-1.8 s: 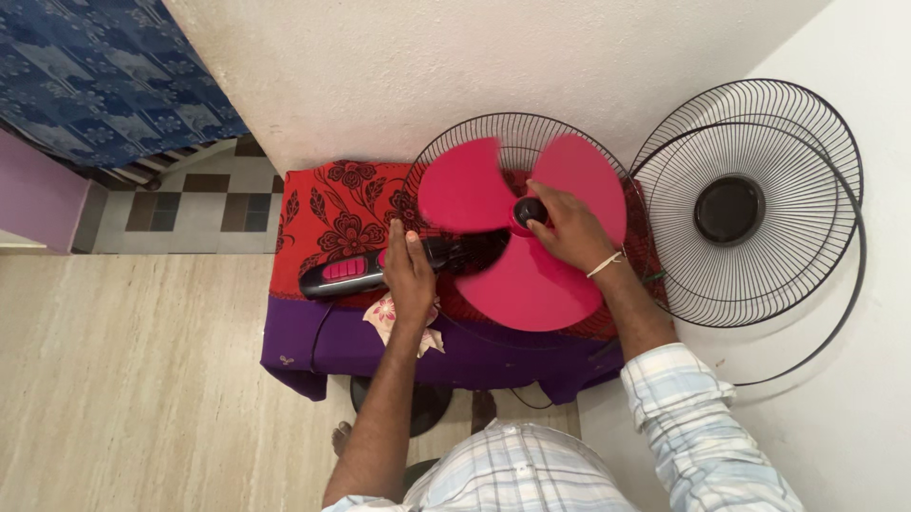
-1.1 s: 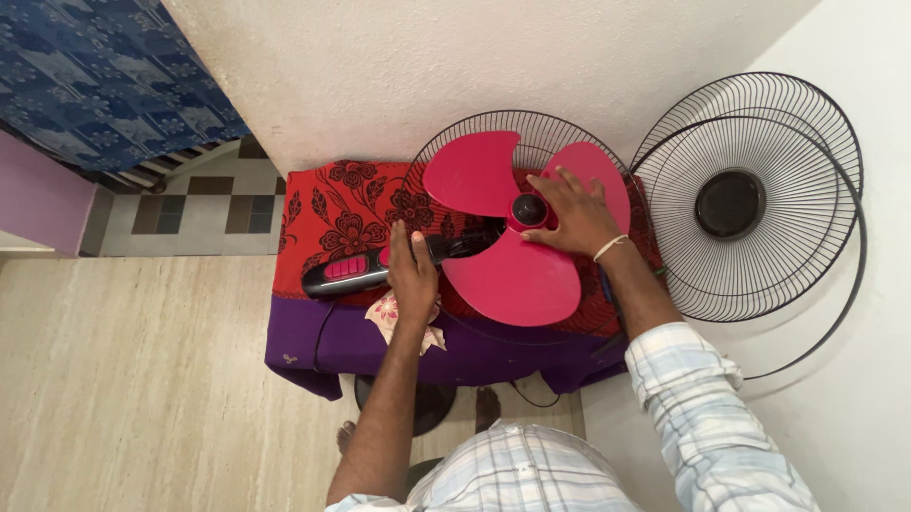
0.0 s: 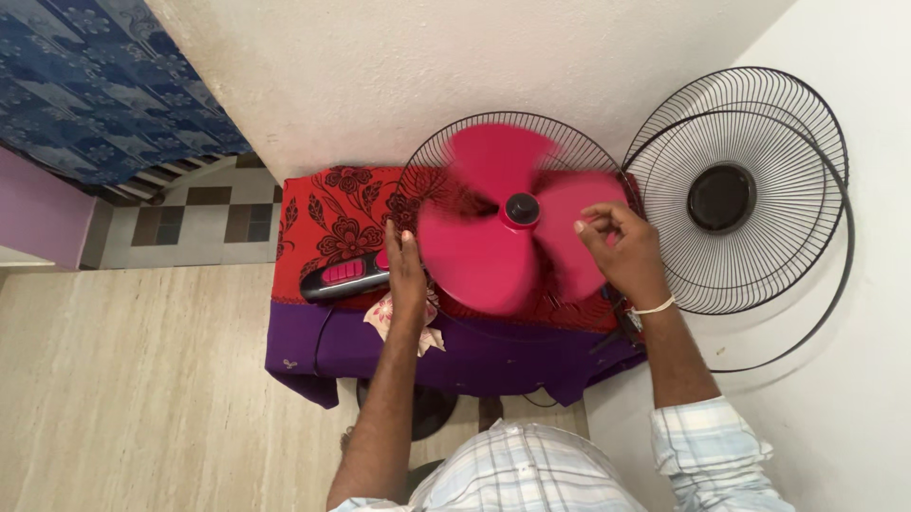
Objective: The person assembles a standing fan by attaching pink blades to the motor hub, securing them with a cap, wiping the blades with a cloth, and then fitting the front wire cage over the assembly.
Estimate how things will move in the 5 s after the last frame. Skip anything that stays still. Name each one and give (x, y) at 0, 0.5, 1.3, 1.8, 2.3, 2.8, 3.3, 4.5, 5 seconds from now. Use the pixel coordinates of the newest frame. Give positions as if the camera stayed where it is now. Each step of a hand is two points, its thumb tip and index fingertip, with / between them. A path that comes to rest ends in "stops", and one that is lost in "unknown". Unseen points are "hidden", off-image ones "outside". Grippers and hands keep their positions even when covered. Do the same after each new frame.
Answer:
left hand: (406, 234)/(387, 221) (402, 236)/(377, 227) (401, 242)/(385, 229) (424, 257)/(388, 235) (379, 242)/(393, 232) (468, 251)/(441, 211) (459, 259)/(426, 220) (456, 256)/(425, 226) (426, 257)/(412, 234)
right hand: (578, 227)/(585, 217) (576, 226)/(604, 179) (547, 247)/(580, 199) (548, 240)/(574, 217) (444, 428)/(440, 419) (547, 260)/(590, 209) (586, 260)/(628, 229) (587, 260)/(628, 227) (578, 279)/(578, 269)

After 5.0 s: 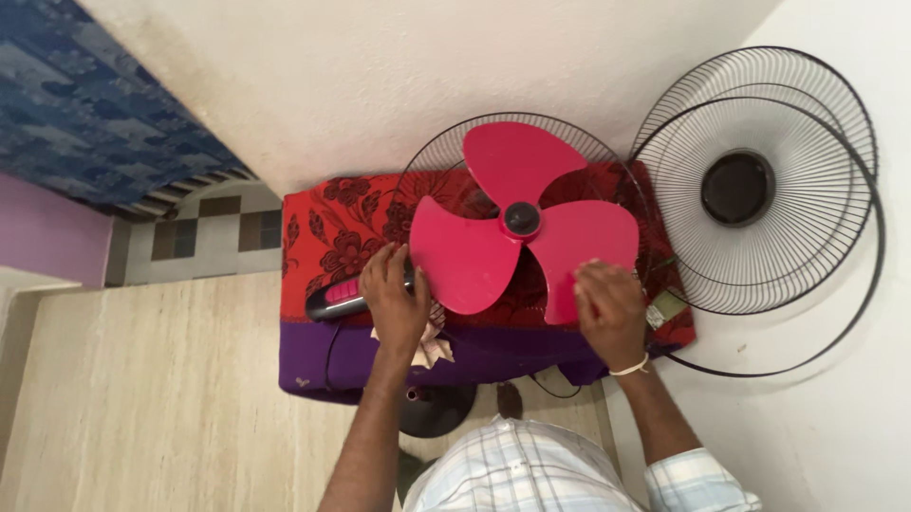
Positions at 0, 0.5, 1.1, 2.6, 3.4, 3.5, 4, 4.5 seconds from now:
cream and pink patterned cloth: (428, 340) (428, 340) (423, 335) (418, 227) (598, 179) (610, 209) (658, 249) (394, 360)
left hand: (419, 269)/(403, 247) (390, 296)/(384, 282) (417, 352)/(422, 339) (433, 290)/(379, 240) (480, 311)/(457, 254) (474, 311)/(458, 255) (450, 295)/(440, 259) (357, 344)/(368, 317)
right hand: (578, 284)/(578, 273) (487, 301)/(473, 295) (503, 348)/(490, 349) (458, 234)/(442, 204) (596, 216)/(587, 219) (608, 235)/(599, 232) (692, 245)/(693, 233) (419, 346)/(413, 328)

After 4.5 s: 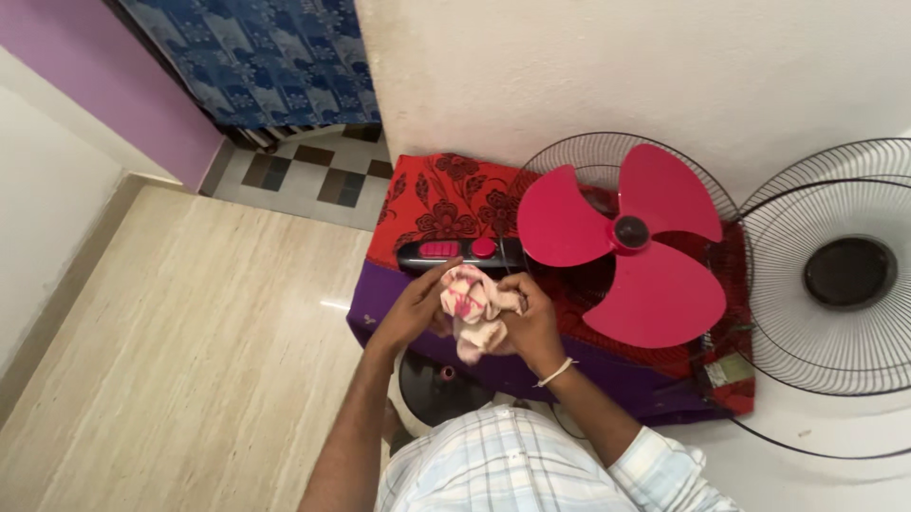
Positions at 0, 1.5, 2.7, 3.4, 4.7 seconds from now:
cream and pink patterned cloth: (475, 307) (526, 299) (501, 303) stops
thin black fan guard ring: (863, 316) (863, 316) (898, 172) (627, 194) (601, 225)
left hand: (443, 284)/(456, 267) (518, 315)/(532, 292) (464, 294)/(468, 279) (524, 251)/(515, 229) (494, 261)/(480, 231)
right hand: (496, 306)/(498, 288) outside outside (610, 328)/(606, 321) (690, 313)/(727, 305)

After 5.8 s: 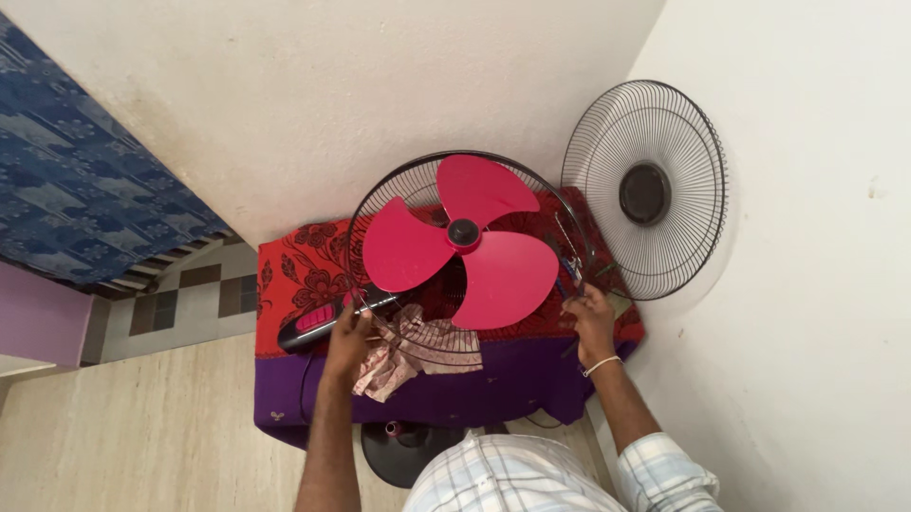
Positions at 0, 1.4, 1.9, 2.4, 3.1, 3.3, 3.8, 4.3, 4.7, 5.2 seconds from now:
thin black fan guard ring: (470, 257) (466, 240) (462, 244) (456, 206) (462, 323) (453, 331) (467, 282) (451, 254) (450, 252) (457, 246)
left hand: (366, 314)/(356, 294) (345, 279)/(345, 275) (336, 274)/(339, 271) (341, 288)/(336, 279) (310, 268)/(313, 248) (305, 269)/(308, 242) (315, 286)/(331, 281) (315, 281)/(325, 273) (333, 288)/(342, 278) (338, 288)/(350, 290)
right hand: (566, 301)/(574, 281) (569, 284)/(571, 282) (565, 283)/(569, 282) (572, 282)/(574, 269) (619, 207)/(615, 207) (610, 216)/(606, 212) (585, 224)/(591, 200) (578, 262)/(575, 253) (575, 263)/(569, 261) (566, 252)/(581, 233)

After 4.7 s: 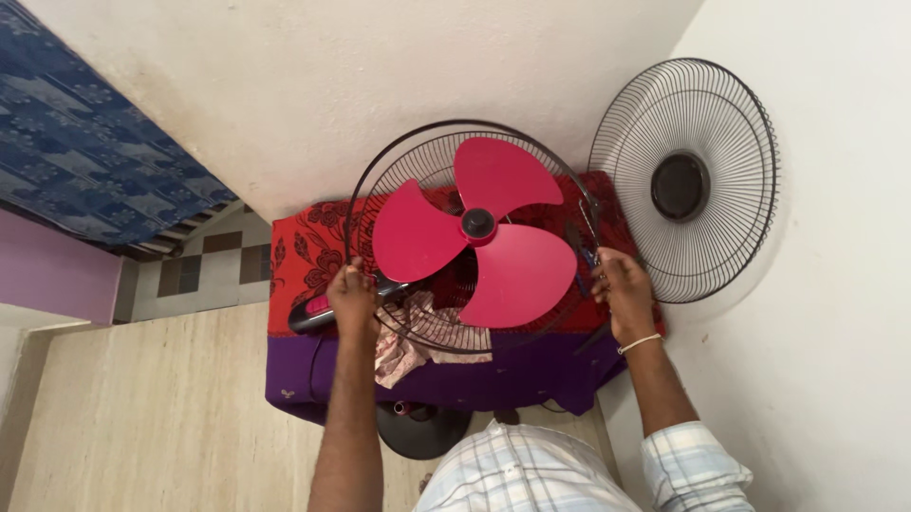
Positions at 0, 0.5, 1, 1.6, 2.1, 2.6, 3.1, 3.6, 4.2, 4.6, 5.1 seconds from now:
thin black fan guard ring: (473, 236) (480, 232) (480, 260) (484, 275) (476, 272) (480, 257) stops
black wire front fan cage: (682, 183) (682, 183) (682, 183) (682, 183) (682, 183) (682, 183) (683, 184) (660, 189) (653, 185) (645, 191) (616, 182)
left hand: (353, 267)/(362, 257) (358, 267)/(370, 270) (365, 293)/(348, 279) (381, 320)/(365, 299) (384, 311)/(365, 291) (384, 316)/(364, 293) (340, 297)/(339, 281) (440, 257)/(439, 244) (663, 247)/(651, 217) (655, 232)/(654, 210) (583, 234)/(589, 201)
right hand: (604, 256)/(597, 254) (595, 245)/(613, 225) (597, 249)/(607, 233) (600, 303)/(610, 280) (566, 325)/(577, 312) (606, 306)/(610, 295) (728, 256)/(768, 226) (679, 250)/(699, 251) (634, 264)/(661, 256) (680, 269)/(702, 258) (697, 254)/(673, 253)

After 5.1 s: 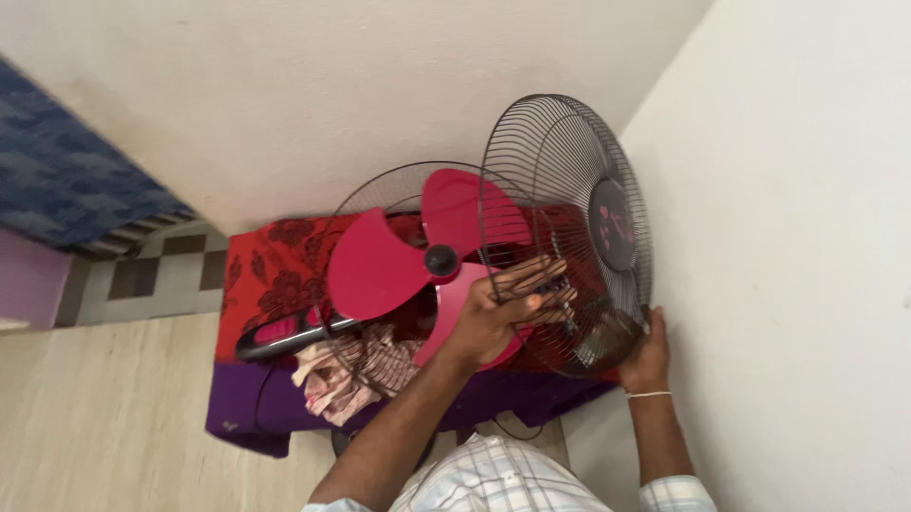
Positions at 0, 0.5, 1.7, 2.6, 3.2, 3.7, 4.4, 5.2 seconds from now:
black wire front fan cage: (581, 232) (488, 246) (438, 268) (440, 266) (446, 263) (454, 264) (451, 271) (454, 263)
left hand: (534, 299)/(545, 260) (364, 350)/(345, 286) (334, 305)/(304, 291) (353, 309)/(303, 279) (322, 291)/(294, 283) (311, 296)/(304, 273) (317, 289)/(307, 272) (295, 284)/(310, 269)
right hand: (660, 309)/(638, 302) (634, 278)/(604, 280) (543, 293)/(546, 316) (538, 294)/(561, 286) (567, 268)/(584, 260) (577, 208)/(556, 199) (556, 233)/(554, 220) (556, 235)/(548, 226)

